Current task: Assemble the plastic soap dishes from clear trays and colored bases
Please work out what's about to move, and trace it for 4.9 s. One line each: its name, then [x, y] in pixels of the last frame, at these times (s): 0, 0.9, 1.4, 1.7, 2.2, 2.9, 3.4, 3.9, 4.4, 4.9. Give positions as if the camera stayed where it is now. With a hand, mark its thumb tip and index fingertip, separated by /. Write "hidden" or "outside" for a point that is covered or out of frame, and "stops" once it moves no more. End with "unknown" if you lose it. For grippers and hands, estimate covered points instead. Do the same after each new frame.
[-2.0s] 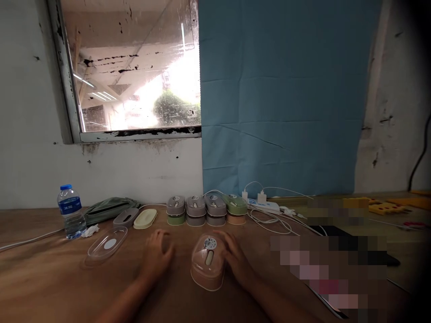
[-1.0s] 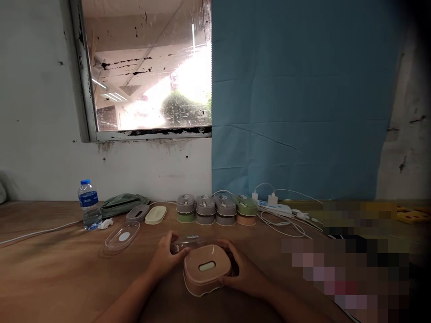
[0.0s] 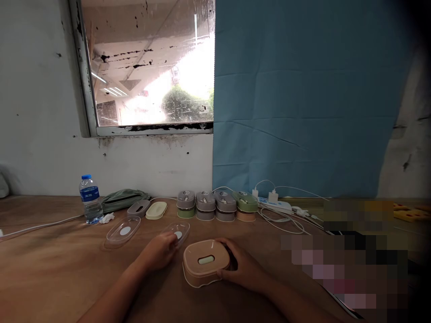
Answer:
clear plastic lid: [176, 235] [125, 226] stops
left hand: [176, 245]/[176, 250] [132, 234]/[127, 237] [168, 221]/[163, 211] [168, 217]/[166, 213] [162, 212]/[148, 209] [166, 215]/[164, 213] [166, 212]/[156, 207] [167, 213]/[153, 206] [173, 212]/[167, 202] [204, 280]/[200, 243]
right hand: [220, 274]/[216, 242] [221, 274]/[216, 243] [221, 276]/[216, 242] [220, 278]/[216, 243] [220, 277]/[217, 242] [220, 277]/[217, 242] [219, 276]/[217, 242] [220, 276]/[217, 243] [221, 285]/[215, 240] [221, 288]/[217, 243]

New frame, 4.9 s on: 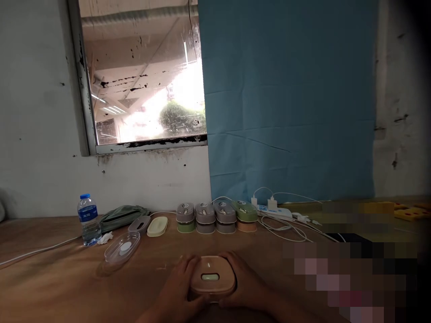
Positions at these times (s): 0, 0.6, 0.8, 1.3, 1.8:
peach slotted soap dish shell: [211, 277] [208, 278] [209, 281] [208, 280] [184, 244]
left hand: [205, 300]/[199, 259] [204, 310]/[199, 263] [205, 311]/[199, 264] [205, 302]/[203, 267] [181, 261]/[177, 240]
right hand: [224, 309]/[217, 258] [225, 311]/[216, 254] [225, 316]/[215, 254] [225, 315]/[215, 253] [222, 307]/[216, 248]

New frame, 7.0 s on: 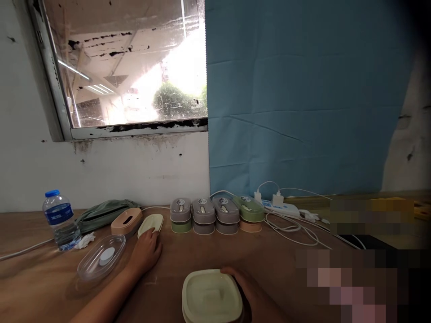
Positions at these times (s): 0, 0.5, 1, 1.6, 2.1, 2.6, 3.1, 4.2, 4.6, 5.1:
cream soap dish base: [211, 297] [220, 298] [219, 298] [145, 218] [151, 223] [151, 225] [152, 226] [147, 228] stops
clear plastic lid: [181, 205] [181, 205] [181, 205] [181, 205] [181, 205] [181, 205] [181, 205] [182, 236] [205, 297] [212, 319]
gray slotted soap dish shell: [181, 213] [181, 213] [181, 213] [181, 213] [181, 213] [181, 213] [181, 213] [184, 243] [206, 303] [214, 322]
left hand: [161, 241]/[160, 233] [195, 308]/[200, 283] outside/[209, 303] [152, 235]/[153, 228] [153, 231]/[155, 225] [154, 233]/[155, 227] [161, 235]/[155, 222] [180, 267]/[169, 245] outside/[187, 296] outside/[195, 300]
right hand: outside/[221, 272] [232, 306]/[230, 267] [233, 287]/[231, 259] [228, 297]/[225, 274] [227, 313]/[222, 287] [227, 316]/[222, 291] [227, 304]/[222, 293] [231, 286]/[228, 271] [232, 316]/[221, 269] outside/[220, 278]

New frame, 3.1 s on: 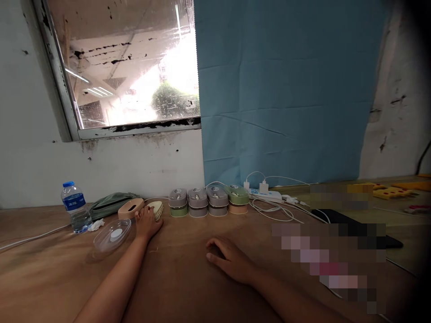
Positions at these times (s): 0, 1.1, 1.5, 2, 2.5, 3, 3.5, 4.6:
clear plastic lid: [178, 195] [179, 215] [195, 253] [200, 263] [181, 241] [174, 242] [170, 240] [113, 231]
gray slotted soap dish shell: [178, 200] [181, 222] [197, 260] [202, 270] stops
left hand: [162, 217]/[156, 208] [177, 236]/[168, 221] [180, 290]/[182, 251] [191, 283]/[187, 252] [166, 232]/[171, 248] [159, 227]/[161, 243] [166, 250]/[171, 251] [123, 232]/[123, 234]
right hand: [211, 256]/[208, 250] [216, 246]/[215, 237] [214, 261]/[209, 234] [221, 295]/[207, 240] [220, 295]/[207, 238] [220, 298]/[205, 244] [219, 297]/[204, 246] [219, 298]/[203, 249]

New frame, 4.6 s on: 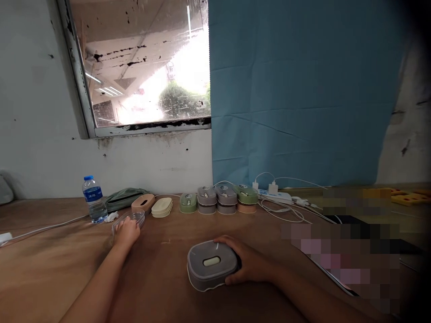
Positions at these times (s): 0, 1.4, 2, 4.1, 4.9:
gray slotted soap dish shell: [211, 263] [200, 238] [154, 195] [143, 199] [143, 199]
cream soap dish base: hidden [209, 259] [209, 257] [222, 247] [164, 199]
left hand: [138, 224]/[137, 226] [198, 252]/[195, 243] [155, 200]/[151, 199] [208, 264]/[207, 266] [164, 202]/[164, 200]
right hand: [231, 287]/[215, 242] [219, 269]/[217, 226] [221, 276]/[216, 236] [230, 235]/[225, 232] [229, 235]/[225, 236]

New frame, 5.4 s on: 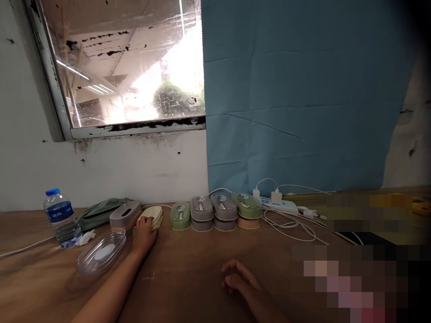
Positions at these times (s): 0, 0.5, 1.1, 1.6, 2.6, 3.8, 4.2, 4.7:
green slotted soap dish: [181, 216] [181, 216] [179, 216] [180, 260] [207, 321] stops
clear plastic lid: [181, 211] [181, 211] [179, 211] [180, 250] [209, 305] [182, 235] [99, 227] [99, 249]
left hand: [155, 228]/[153, 219] [152, 229]/[152, 221] [185, 231]/[183, 214] [180, 273]/[173, 261] outside/[193, 277] [168, 278]/[175, 271] [100, 244]/[104, 235] [96, 251]/[97, 251]
right hand: [228, 276]/[224, 274] [228, 276]/[224, 275] [227, 279]/[224, 277] [223, 287]/[221, 282] outside/[212, 280] [241, 260]/[232, 268] [229, 273]/[230, 276] [230, 275]/[232, 274]

